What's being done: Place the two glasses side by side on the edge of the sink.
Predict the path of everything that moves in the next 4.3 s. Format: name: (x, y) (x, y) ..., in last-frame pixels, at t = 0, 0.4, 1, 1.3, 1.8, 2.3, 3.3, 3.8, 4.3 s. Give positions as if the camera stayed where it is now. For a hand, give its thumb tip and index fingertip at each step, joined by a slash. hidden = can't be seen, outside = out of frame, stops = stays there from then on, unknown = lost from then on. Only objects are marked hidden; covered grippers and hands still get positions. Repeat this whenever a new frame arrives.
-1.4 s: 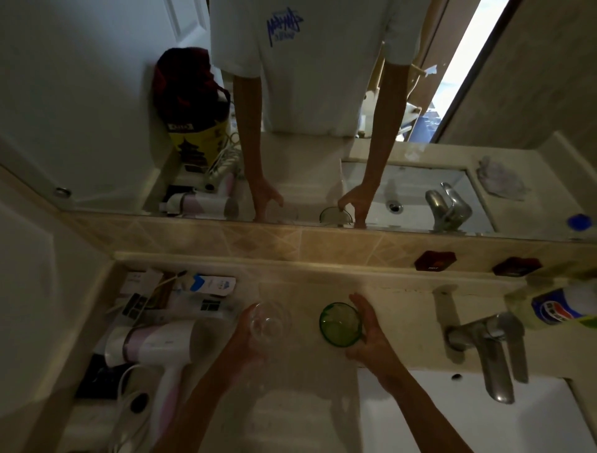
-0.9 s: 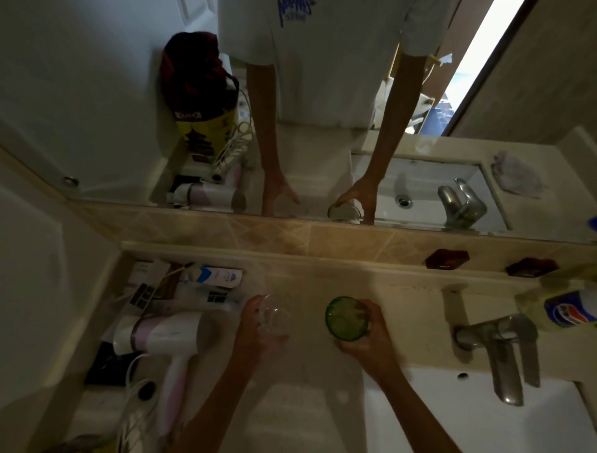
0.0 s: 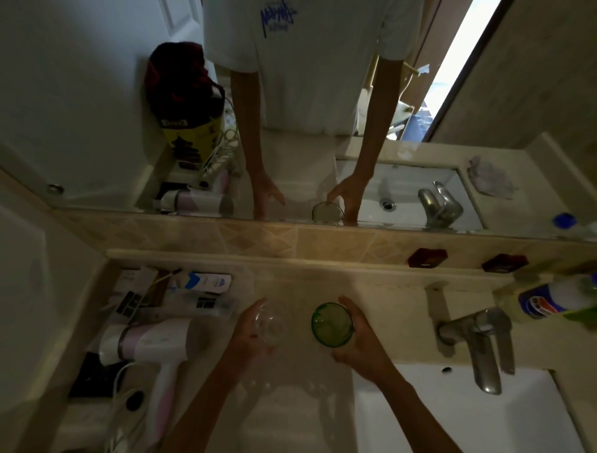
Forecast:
clear drinking glass: (271, 324) (273, 324) (276, 325) (280, 325) (280, 322) (284, 322) (280, 321) stops
green drinking glass: (332, 324) (331, 322) (332, 321) (332, 321) (334, 320) (369, 320) (396, 325) stops
left hand: (279, 348)/(266, 301) (285, 350)/(269, 305) (286, 346)/(274, 305) (288, 351)/(275, 304) (300, 350)/(276, 299) (297, 351)/(279, 306) (299, 345)/(268, 308) (301, 344)/(270, 306) (297, 342)/(267, 312)
right hand: (331, 358)/(342, 300) (316, 350)/(342, 306) (318, 347)/(342, 305) (322, 350)/(344, 298) (314, 343)/(343, 304) (350, 342)/(377, 309) (375, 344)/(408, 318) (377, 345)/(403, 321) (374, 339)/(406, 323)

